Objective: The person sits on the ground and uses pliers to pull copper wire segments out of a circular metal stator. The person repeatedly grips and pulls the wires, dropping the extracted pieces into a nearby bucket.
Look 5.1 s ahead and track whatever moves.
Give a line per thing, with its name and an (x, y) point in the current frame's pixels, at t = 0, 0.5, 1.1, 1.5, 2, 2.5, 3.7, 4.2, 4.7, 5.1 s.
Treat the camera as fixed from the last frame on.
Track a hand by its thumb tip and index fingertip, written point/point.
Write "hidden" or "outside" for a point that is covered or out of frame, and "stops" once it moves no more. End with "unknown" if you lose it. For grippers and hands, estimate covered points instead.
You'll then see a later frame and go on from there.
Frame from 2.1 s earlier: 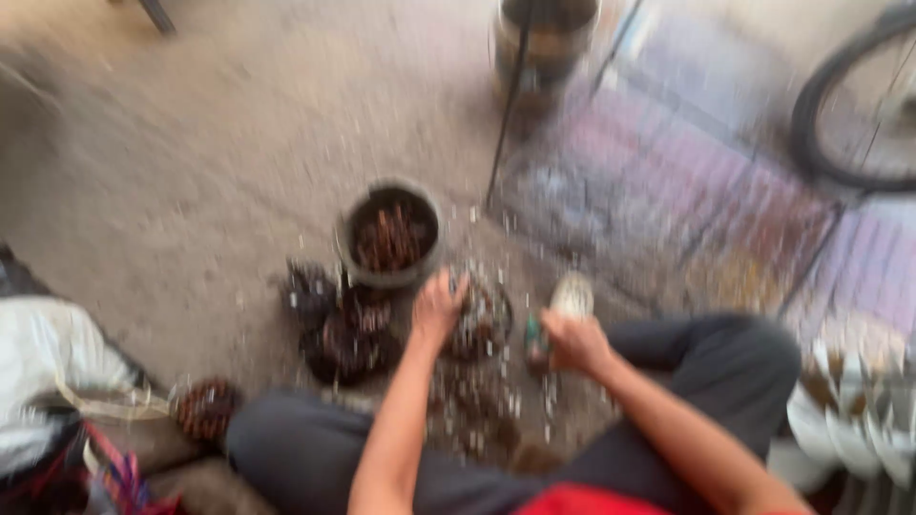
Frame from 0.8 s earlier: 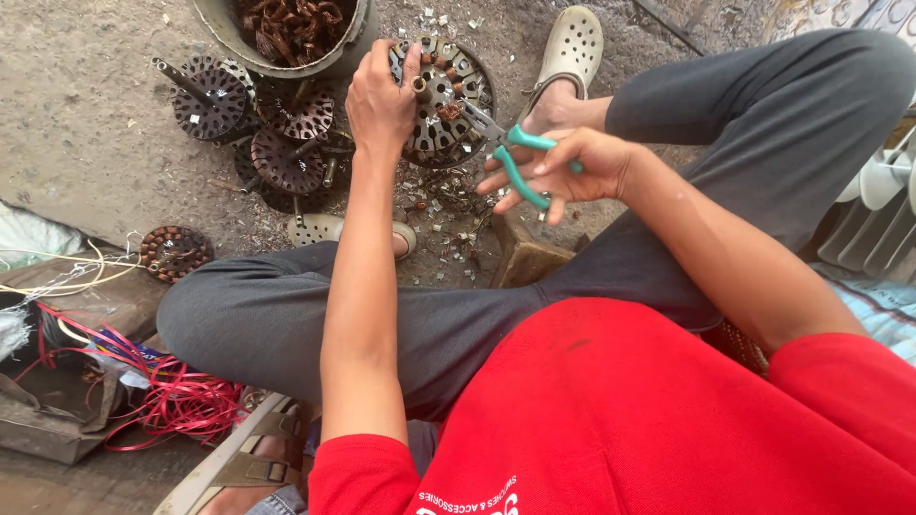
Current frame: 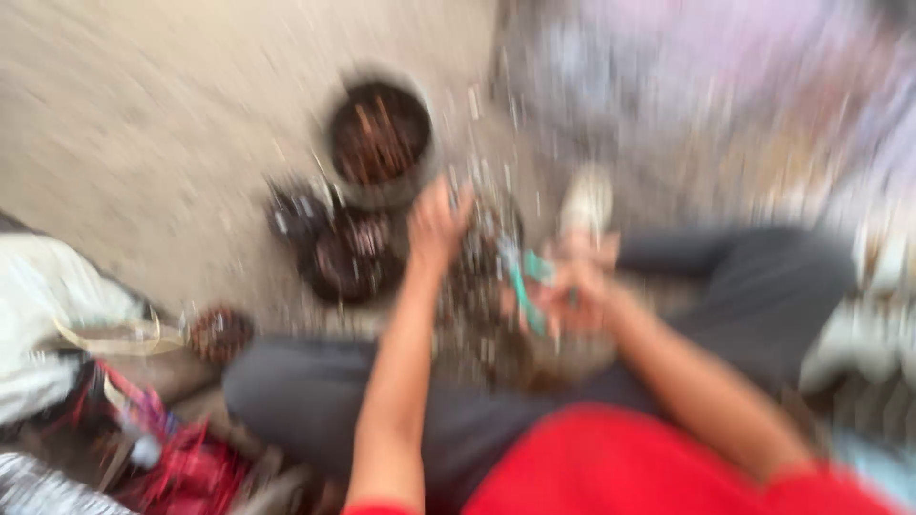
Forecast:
teal-handled pliers: (518, 267) (527, 272) (547, 214) (521, 212) (546, 214) (598, 87) (522, 222) (513, 220) (519, 249) (515, 251)
round slotted metal stator: (477, 236) (488, 236) (487, 226) (487, 226) (487, 226) (487, 226) (456, 220) (458, 217) (458, 227) (460, 229)
copper wire segment: hidden hidden (512, 173) (478, 185) (426, 151) hidden hidden hidden hidden hidden
copper wire segment: hidden hidden hidden hidden hidden (551, 221) (471, 223) (461, 223) (460, 233) (458, 231)
left hand: (459, 205)/(461, 186) (478, 198)/(462, 206) (461, 163)/(451, 142) (497, 189)/(493, 170) (432, 154)/(424, 150) (434, 178)/(404, 167) (427, 198)/(413, 186) (430, 195)/(421, 190) (435, 195)/(431, 190) (435, 193)/(431, 187)
right hand: (552, 280)/(506, 273) (532, 256)/(497, 249) (556, 251)/(531, 234) (546, 229)/(528, 234) (565, 223)/(549, 222) (606, 119)/(584, 99) (548, 232)/(520, 215) (532, 231)/(541, 225) (503, 261)/(521, 279) (513, 272)/(533, 263)

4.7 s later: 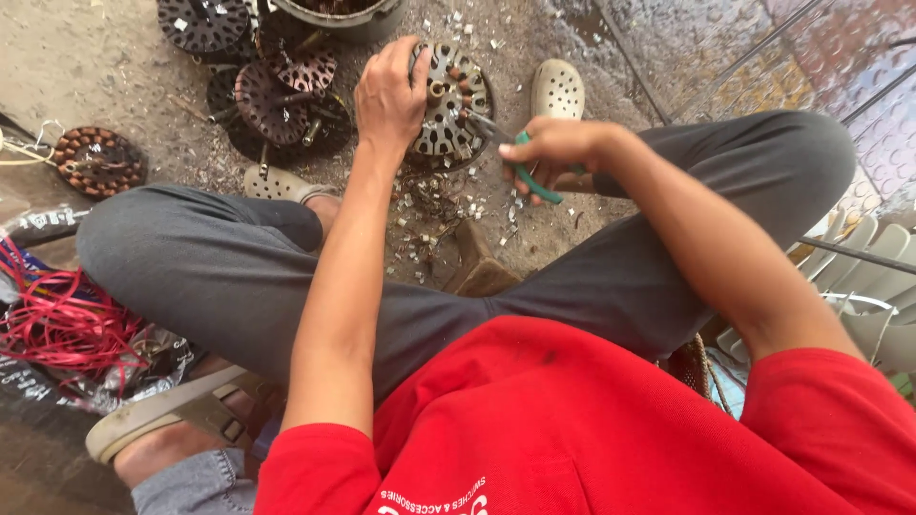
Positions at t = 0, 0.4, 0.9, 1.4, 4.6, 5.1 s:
teal-handled pliers: (518, 143) (506, 143) (508, 152) (610, 61) (600, 9) (576, 9)
round slotted metal stator: (441, 100) (444, 104) (441, 103) (452, 104) (468, 156) (468, 156)
left hand: (425, 50)/(417, 42) (425, 48)/(418, 38) (420, 45)/(417, 41) (419, 53)/(421, 53) (449, 88)/(446, 79) (488, 59)/(490, 55)
right hand: (498, 153)/(511, 178) (501, 168)/(522, 160) (500, 181)/(502, 180) (589, 73)/(580, 79) (632, 37)/outside (593, 31)/outside

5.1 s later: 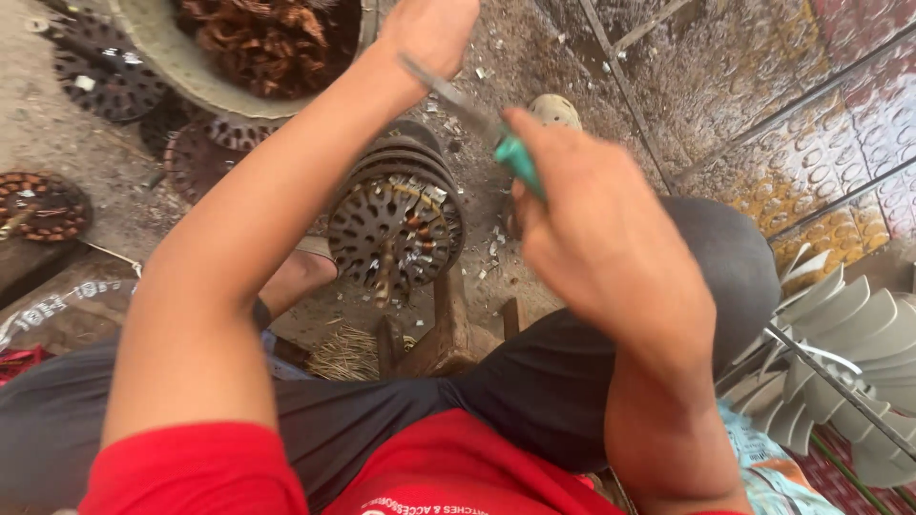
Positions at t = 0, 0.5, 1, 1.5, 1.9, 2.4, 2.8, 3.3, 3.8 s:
teal-handled pliers: (501, 140) (510, 161) (464, 262) (457, 277) (435, 295) (442, 277) (453, 264) (446, 247) (443, 266)
round slotted metal stator: (391, 233) (391, 233) (391, 233) (366, 213) (381, 182) (385, 184) (384, 199) (371, 193) (371, 185)
copper wire segment: hidden (402, 222) (402, 222) (401, 224) (391, 241) (399, 227) (411, 220) (407, 199) (391, 195)
right hand: (523, 182)/(515, 105) (548, 209)/(532, 180) (501, 295)/(481, 262) (472, 296)/(480, 281) (435, 305)/(458, 294) (445, 291)/(452, 275) (453, 280)/(453, 259) (443, 270)/(444, 240) (446, 298)/(443, 282)

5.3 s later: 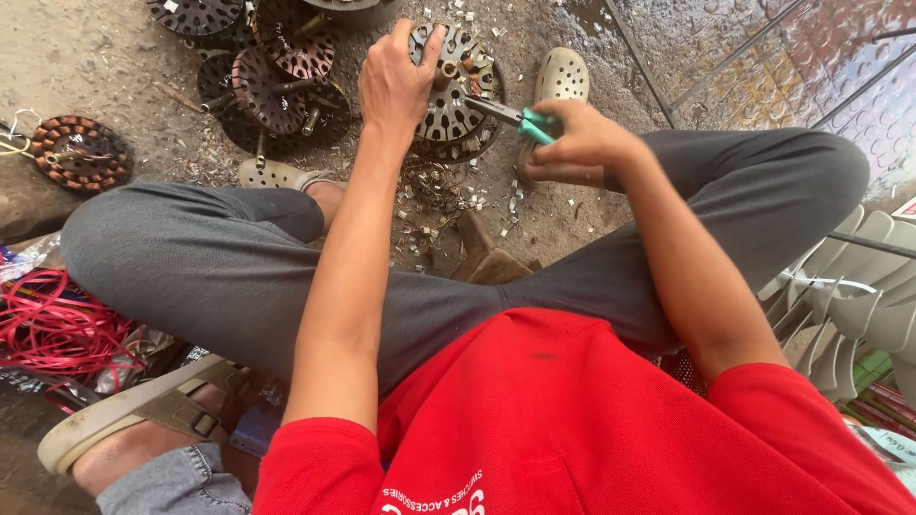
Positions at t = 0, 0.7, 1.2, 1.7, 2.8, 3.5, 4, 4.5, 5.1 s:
teal-handled pliers: (522, 122) (496, 135) (505, 136) (537, 132) (532, 190) (512, 192) (502, 151) stops
copper wire segment: (471, 90) (475, 79) (468, 97) (519, 109) (463, 38) outside hidden hidden hidden
left hand: (438, 33)/(413, 34) (443, 27)/(415, 30) (440, 21)/(411, 20) (444, 26)/(417, 31) (459, 67)/(473, 33) (369, 22)/outside (393, 12)/outside (384, 10)/(367, 10) (388, 6)/(372, 5)
right hand: (537, 161)/(528, 130) (524, 169)/(463, 132) (524, 176)/(517, 159) (537, 159)/(540, 146) (543, 246)/(496, 212) (523, 242)/(484, 205) (513, 193)/(480, 187) (519, 189)/(487, 187) (517, 197)/(482, 189)

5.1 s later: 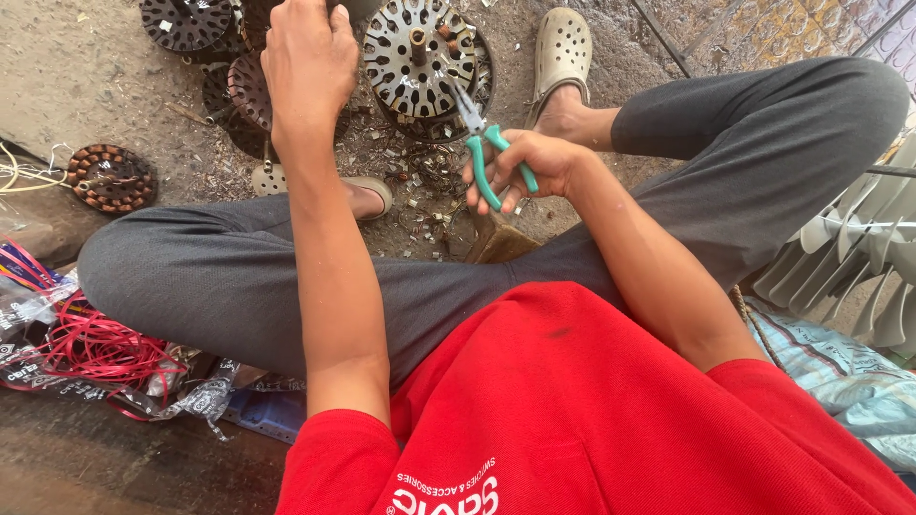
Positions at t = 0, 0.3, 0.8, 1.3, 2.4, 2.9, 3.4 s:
teal-handled pliers: (479, 132) (475, 133) (484, 130) (493, 129) (536, 93) (568, 66) (522, 132)
round slotted metal stator: (419, 56) (419, 56) (419, 56) (419, 56) (428, 59) (456, 51) (472, 47)
left hand: (338, 4)/(324, 6) (338, 5)/(325, 6) (330, 2)/(323, 17) (329, 2)/(323, 21) (442, 46)/(425, 51) (473, 46)/(445, 58) (487, 44)/(471, 9)
right hand: (503, 178)/(469, 174) (505, 173)/(458, 171) (510, 173)/(465, 168) (523, 164)/(496, 168) (538, 120)/(530, 111) (564, 79)/(555, 65) (533, 154)/(530, 148)

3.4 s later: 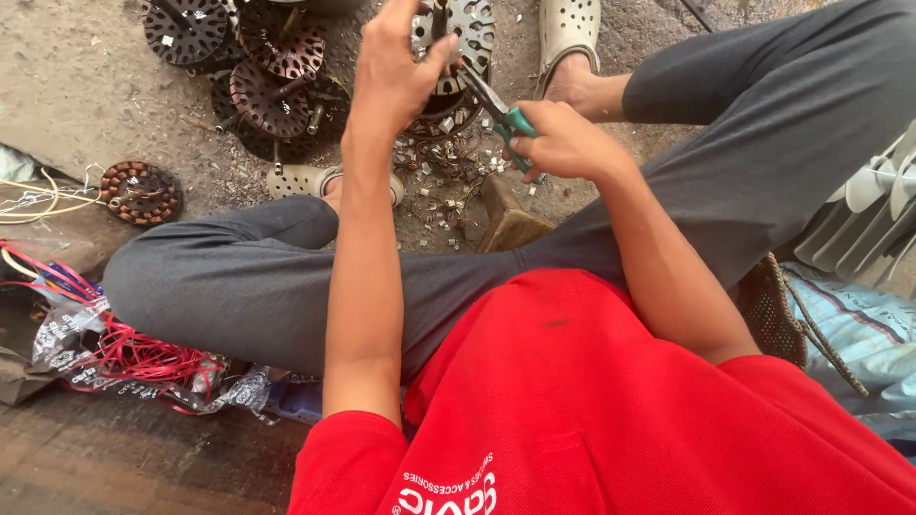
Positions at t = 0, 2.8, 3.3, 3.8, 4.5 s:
teal-handled pliers: (504, 119) (484, 108) (487, 95) (503, 89) (486, 96)
round slotted metal stator: (447, 36) hidden (419, 64) (420, 58) (396, 55)
right hand: (517, 141)/(515, 135) (478, 126)/(483, 95) (469, 109)/(480, 132) (500, 104)/(517, 106) (491, 114)/(493, 109)

